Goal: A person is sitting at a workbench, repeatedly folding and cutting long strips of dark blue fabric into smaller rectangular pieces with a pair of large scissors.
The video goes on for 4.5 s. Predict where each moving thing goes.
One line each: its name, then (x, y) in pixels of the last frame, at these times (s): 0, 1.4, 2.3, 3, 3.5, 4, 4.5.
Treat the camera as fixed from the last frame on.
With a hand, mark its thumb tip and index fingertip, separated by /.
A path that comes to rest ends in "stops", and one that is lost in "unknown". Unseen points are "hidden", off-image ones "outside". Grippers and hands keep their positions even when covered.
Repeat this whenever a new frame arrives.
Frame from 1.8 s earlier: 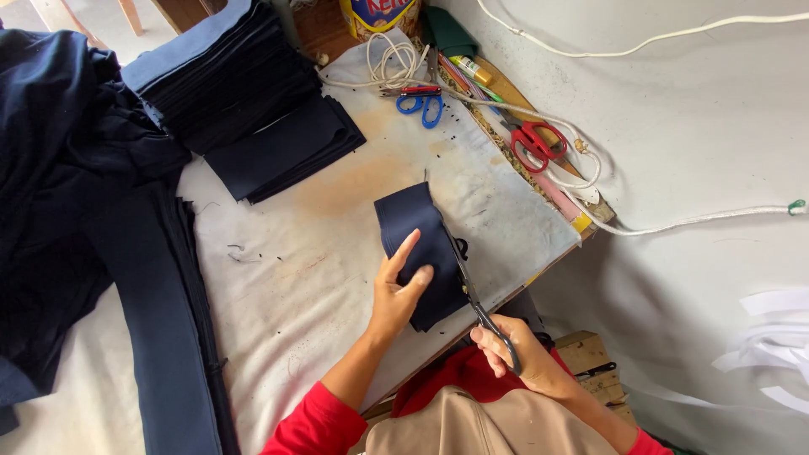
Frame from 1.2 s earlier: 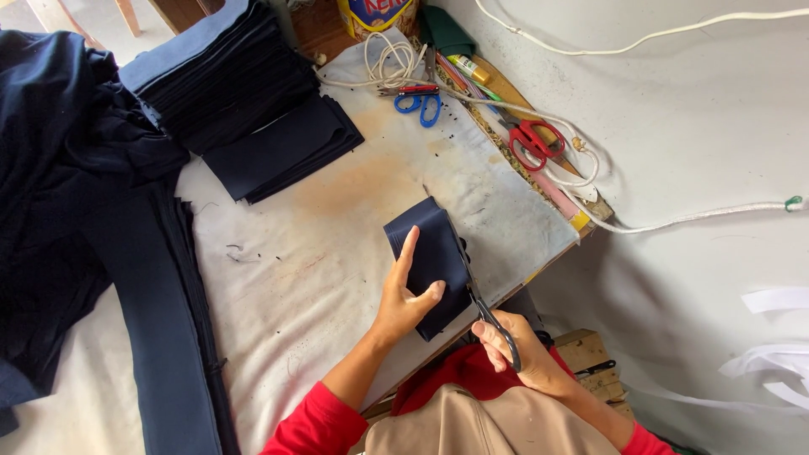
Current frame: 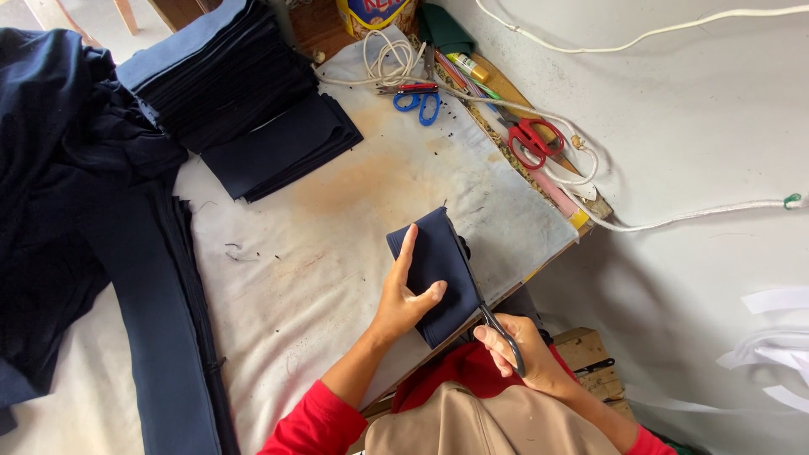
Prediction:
large black tailor scissors: (480, 300) (482, 287) (481, 282) (484, 277) (501, 192) (497, 178) (497, 178)
dark blue fabric strip: (437, 274) (447, 282) (451, 285) (449, 284) (372, 257) (360, 250) (382, 262)
left hand: (440, 281)/(413, 228) (451, 301)/(431, 238) (452, 306)/(438, 243) (450, 303)/(436, 243) (315, 233)/(281, 201) (285, 227)/(258, 198) (324, 234)/(309, 201)
right hand: (476, 329)/(501, 347) (485, 322)/(481, 337) (484, 312)/(486, 333) (482, 313)/(505, 331) (492, 235)/(503, 233) (472, 249)/(462, 247) (446, 299)/(452, 289)

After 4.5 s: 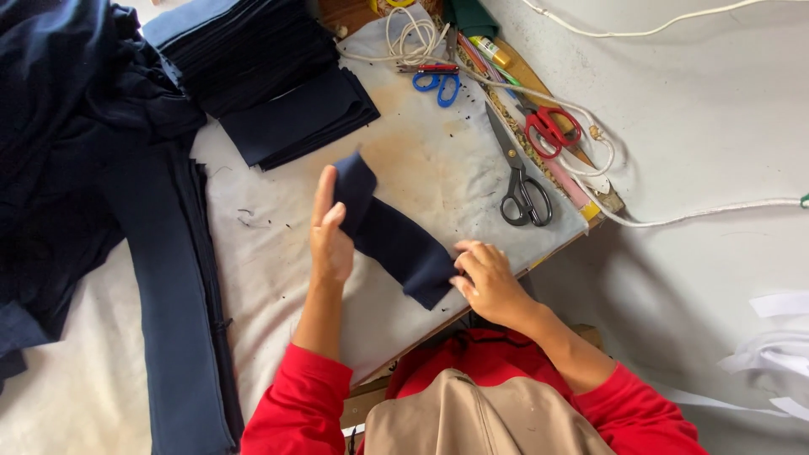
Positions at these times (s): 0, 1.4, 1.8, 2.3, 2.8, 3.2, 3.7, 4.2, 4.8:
dark blue fabric strip: (392, 238) (438, 262) (440, 276) (443, 278) (441, 275) (442, 275) (442, 274) (411, 243) (374, 225)
left hand: (336, 205)/(324, 172) (416, 235)/(397, 198) (425, 243)/(438, 217) (430, 248)/(442, 220) (431, 239)/(438, 222) (424, 237)/(432, 223) (429, 239)/(434, 222) (365, 206)/(364, 198) (311, 193)/(302, 184)
right hand: (452, 280)/(458, 270) (442, 234)/(438, 231) (443, 228)/(442, 227) (444, 228)/(446, 227) (452, 229)/(454, 221) (468, 230)/(462, 223) (469, 232)/(472, 225) (434, 246)/(422, 229) (422, 226)/(442, 221)

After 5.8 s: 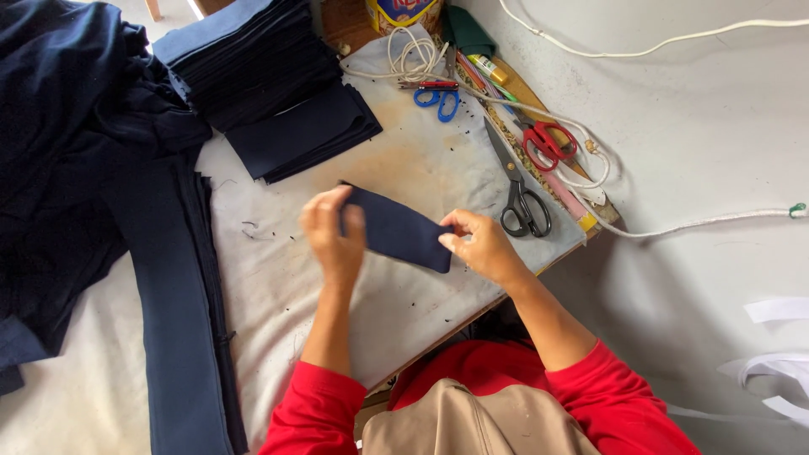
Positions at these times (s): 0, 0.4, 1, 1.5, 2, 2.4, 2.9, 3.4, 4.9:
large black tailor scissors: (514, 174) (514, 174) (515, 180) (509, 247) (478, 278) (478, 279) (521, 177) (523, 170) (523, 170)
dark blue fabric strip: (397, 230) (381, 226) (385, 232) (385, 232) (385, 232) (384, 231) (385, 233) (407, 228) (302, 129)
left hand: (353, 205)/(349, 189) (447, 259)/(436, 245) (443, 256)/(443, 246) (440, 257)/(440, 249) (440, 259)/(440, 252) (442, 261)/(440, 253) (436, 252)/(437, 247) (402, 223)/(390, 198) (378, 215)/(370, 198)
right hand: (444, 239)/(441, 226) (451, 253)/(446, 251) (520, 230)/(531, 210) (503, 286)/(522, 284) (469, 329)/(498, 300) (472, 325)/(502, 308) (531, 224)/(541, 213) (427, 225)/(436, 230) (282, 241)/(278, 240)

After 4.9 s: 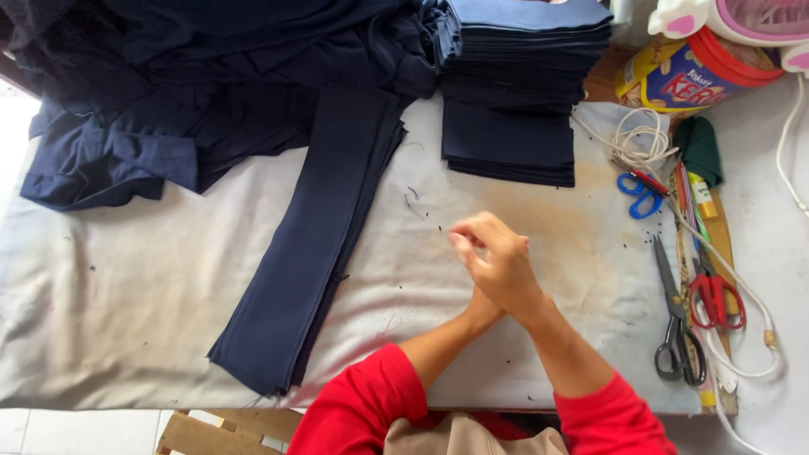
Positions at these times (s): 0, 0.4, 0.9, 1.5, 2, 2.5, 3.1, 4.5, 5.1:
large black tailor scissors: (675, 307) (675, 307) (675, 307) (675, 307) (675, 307) (675, 307) (675, 307) (588, 434) (601, 443)
dark blue fabric strip: (307, 240) (307, 240) (315, 228) (344, 243) (544, 432) (618, 398) (617, 290) (656, 297) (649, 291)
left hand: (527, 263)/(529, 243) (395, 233)/(407, 221) (334, 245)/(322, 243) (329, 240)/(335, 241) (542, 369)/(535, 374) (557, 294)/(531, 253) (572, 349)/(537, 319) (597, 366)/(592, 321) (593, 372)/(597, 327)
right hand: (450, 236)/(448, 233) (547, 293)/(554, 289) (544, 286)/(548, 285) (549, 287)/(548, 288) (543, 404)/(537, 363) (628, 381)/(609, 369) (586, 356)/(606, 338) outside outside

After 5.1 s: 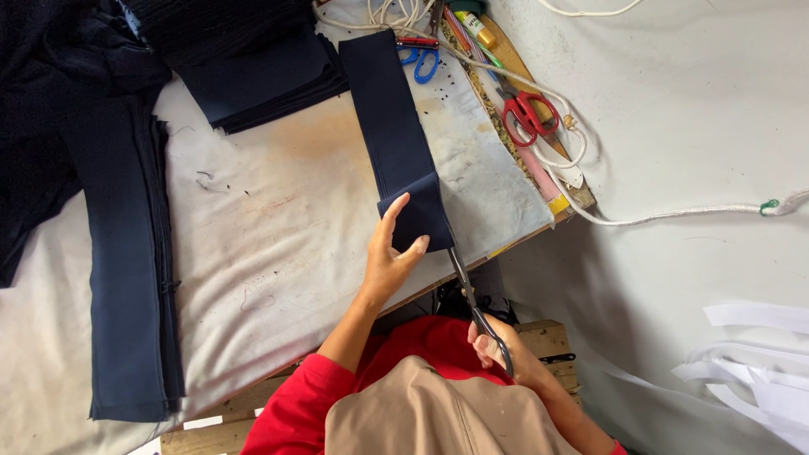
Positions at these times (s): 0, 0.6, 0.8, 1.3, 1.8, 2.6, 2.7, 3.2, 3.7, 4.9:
large black tailor scissors: (468, 292) (470, 288) (470, 287) (470, 287) (468, 285) (465, 272) (464, 272) (462, 274) (462, 277) (447, 255)
right hand: (475, 340)/(472, 343) (475, 331)/(472, 338) (474, 330)/(472, 338) (473, 329)/(472, 340) (466, 328)/(485, 343) (462, 315)/(469, 332) (461, 314)/(468, 331) (463, 306)/(463, 329) (454, 309)/(464, 333) (445, 293)/(446, 313)

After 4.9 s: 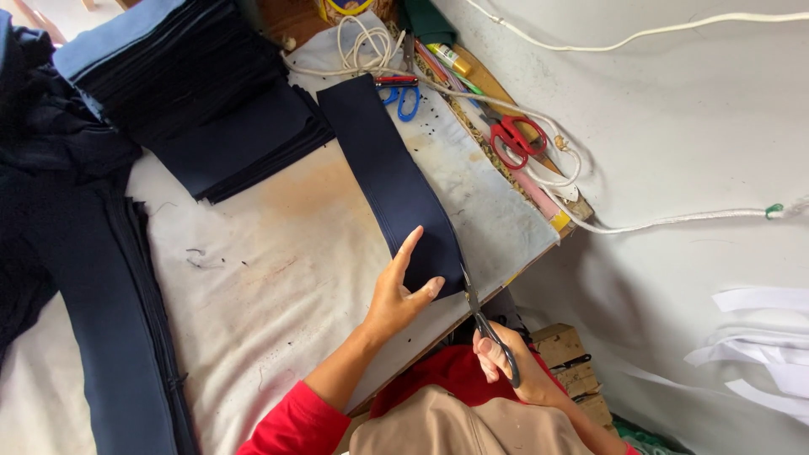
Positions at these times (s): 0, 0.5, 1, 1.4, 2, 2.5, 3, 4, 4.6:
dark blue fabric strip: (397, 187) (398, 191) (405, 202) (405, 203) (406, 217) (408, 226) (404, 226) (410, 233) (420, 243)
left hand: (437, 280)/(420, 230) (438, 281)/(421, 230) (438, 285)/(423, 232) (438, 284)/(419, 230) (431, 279)/(414, 226) (436, 285)/(414, 227) (414, 262)/(415, 233) (427, 277)/(411, 224) (435, 288)/(415, 226)

